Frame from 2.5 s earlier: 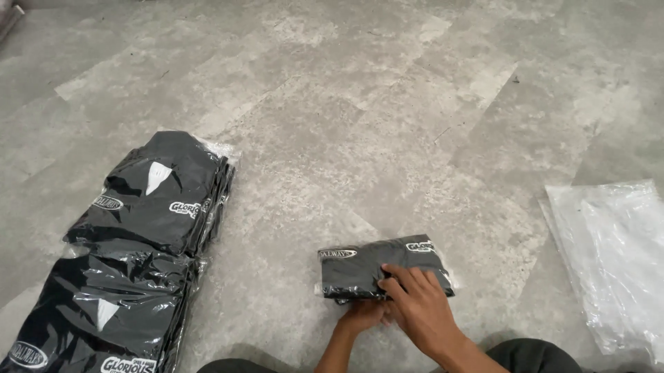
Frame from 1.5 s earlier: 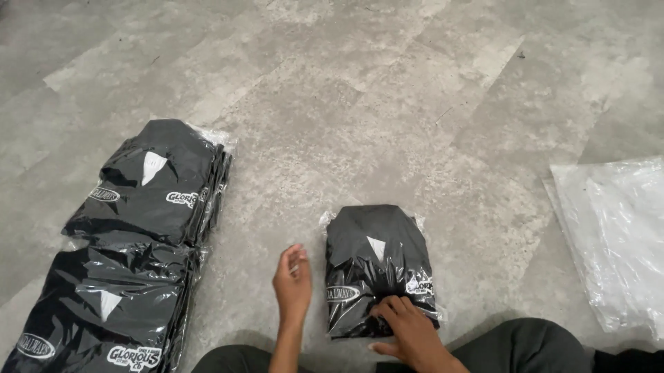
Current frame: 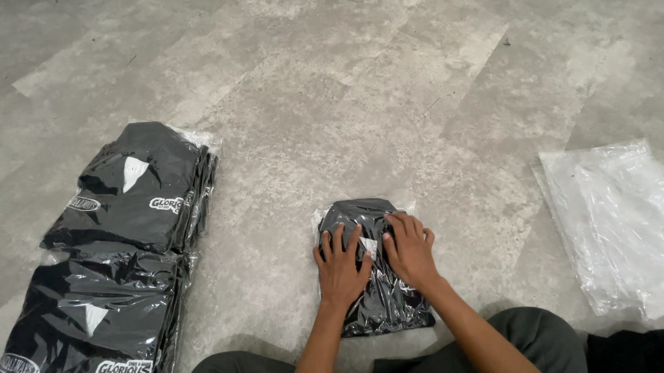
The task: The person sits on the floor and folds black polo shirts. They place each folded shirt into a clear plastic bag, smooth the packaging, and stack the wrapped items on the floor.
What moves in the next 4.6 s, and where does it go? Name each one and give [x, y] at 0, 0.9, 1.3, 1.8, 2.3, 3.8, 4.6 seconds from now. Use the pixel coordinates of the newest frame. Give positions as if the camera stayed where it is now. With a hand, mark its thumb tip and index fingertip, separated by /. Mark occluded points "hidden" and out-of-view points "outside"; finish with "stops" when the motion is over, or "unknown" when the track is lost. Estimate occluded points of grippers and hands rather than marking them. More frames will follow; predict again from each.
black polo shirt wrapped in plastic: [373, 267] [372, 281] [362, 292] [331, 255] [196, 277] [101, 329] [101, 329]
left hand: [367, 254]/[358, 227] [356, 228]/[332, 226] [331, 245]/[315, 244] [265, 267]/[261, 266] [82, 342]/[55, 329] [55, 343]/[22, 332] [74, 333]/[39, 325]
right hand: [386, 234]/[385, 217] [376, 233]/[392, 227] [356, 253]/[368, 255] [341, 214]/[348, 215] [213, 219]/[220, 218] [54, 330]/[37, 295] [68, 323]/[63, 286]

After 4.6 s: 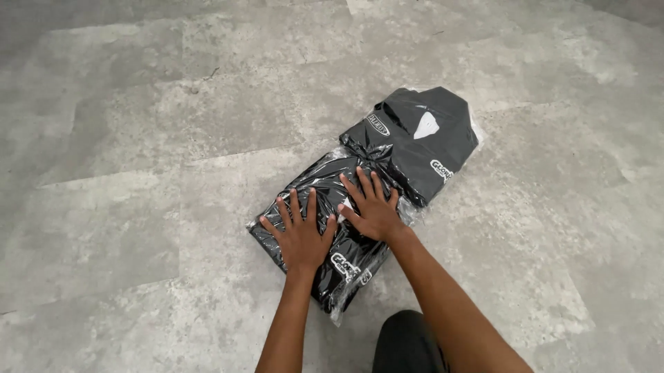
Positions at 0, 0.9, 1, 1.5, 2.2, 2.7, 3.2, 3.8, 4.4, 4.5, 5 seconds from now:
folded black polo shirt: hidden outside outside outside outside outside outside outside outside outside [562, 332]
left hand: [333, 216]/[312, 191] outside/[642, 355] outside outside outside outside outside outside outside outside [521, 307]/[526, 268]
right hand: [338, 207]/[342, 177] outside outside outside outside outside outside outside outside outside [628, 350]/[646, 339]

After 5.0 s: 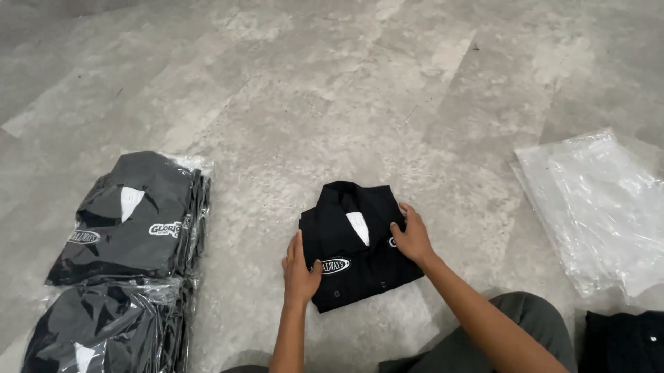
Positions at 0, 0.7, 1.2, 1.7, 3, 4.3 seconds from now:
clear plastic bag: [597, 212] [597, 212] [597, 212] [597, 212] [516, 196] [335, 234]
left hand: [317, 260]/[299, 229] [350, 251]/[335, 225] [373, 239]/[368, 220] [575, 261]/[585, 238] [494, 209]/[485, 193] [291, 236]/[296, 225]
right hand: [392, 223]/[400, 203] [353, 246]/[365, 215] [418, 235]/[420, 211] [600, 239]/[596, 237] [534, 225]/[540, 217] [354, 213]/[360, 211]

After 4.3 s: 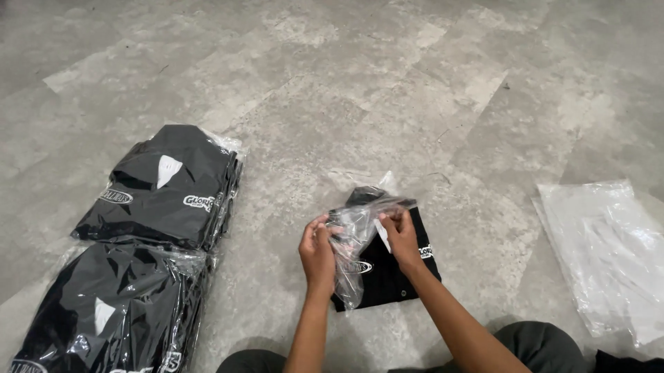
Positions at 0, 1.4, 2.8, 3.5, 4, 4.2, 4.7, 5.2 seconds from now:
clear plastic bag: [361, 233] [294, 254] [293, 279] [294, 285] [302, 278] stops
left hand: [322, 226]/[328, 217] [332, 269]/[328, 243] [332, 245]/[325, 222] [312, 224]/[313, 222] [310, 222]/[309, 219] [312, 224]/[305, 213] [300, 248]/[293, 233] [286, 265]/[270, 252]
right hand: [383, 215]/[387, 215] [383, 243]/[390, 240] [353, 224]/[353, 218] [338, 219]/[335, 205] [351, 201]/[348, 203] [344, 212]/[348, 204] [375, 248]/[378, 255] [385, 307]/[387, 292]

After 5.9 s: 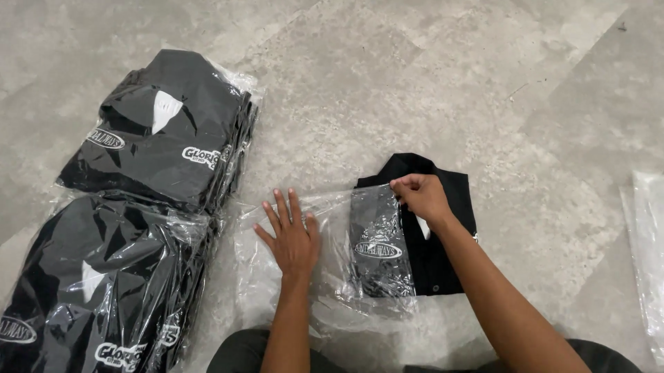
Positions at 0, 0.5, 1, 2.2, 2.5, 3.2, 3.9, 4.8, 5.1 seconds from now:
folded black polo shirt: [413, 228] [419, 228] [420, 240] [496, 234] [501, 240] [508, 250] [517, 255] [548, 268] [541, 269]
clear plastic bag: [324, 259] [322, 255] [316, 254] [302, 254] [308, 243] [307, 254] [307, 254] [315, 240] [364, 208]
left hand: [308, 217]/[291, 192] [368, 238]/[366, 207] [372, 246]/[370, 217] [362, 248]/[359, 218] [401, 248]/[402, 227] [473, 249]/[450, 239] [524, 259]/[504, 260] [360, 282]/[344, 259] [374, 262]/[370, 244]
right hand: [396, 188]/[393, 184] [447, 185]/[469, 191] [454, 208]/[451, 208] [552, 288]/[525, 273] [597, 281]/[595, 256] [561, 271]/[573, 245] [492, 301]/[557, 240] [541, 284]/[588, 248] [528, 285]/[583, 252]

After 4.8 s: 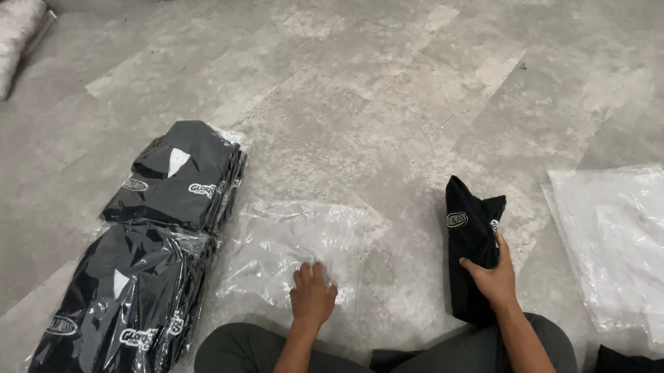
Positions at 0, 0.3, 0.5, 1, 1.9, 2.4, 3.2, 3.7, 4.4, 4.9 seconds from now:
folded black polo shirt: [473, 249] [470, 251] [469, 251] [419, 267] [397, 265] [386, 259] [372, 241] [370, 245] [351, 221] [368, 235]
clear plastic bag: [296, 254] [334, 224] [339, 227] [333, 211] [327, 203] [312, 206] [297, 203] [329, 197] [332, 198] [354, 209]
left hand: [334, 285]/[320, 267] [344, 266]/[341, 253] [345, 264]/[342, 261] [338, 245]/[338, 243] [336, 240]/[336, 228] [344, 242]/[344, 231] [344, 248]/[345, 237] [347, 257]/[315, 253] [354, 264]/[348, 253] [358, 277]/[353, 268]
right hand: [463, 259]/[497, 228] [457, 263]/[496, 232] [454, 263]/[493, 237] [425, 290]/[426, 257] [409, 288]/[402, 250] [391, 277]/[389, 243] [379, 257]/[369, 223] [371, 259]/[376, 227] [347, 231]/[362, 205] [369, 251]/[381, 226]

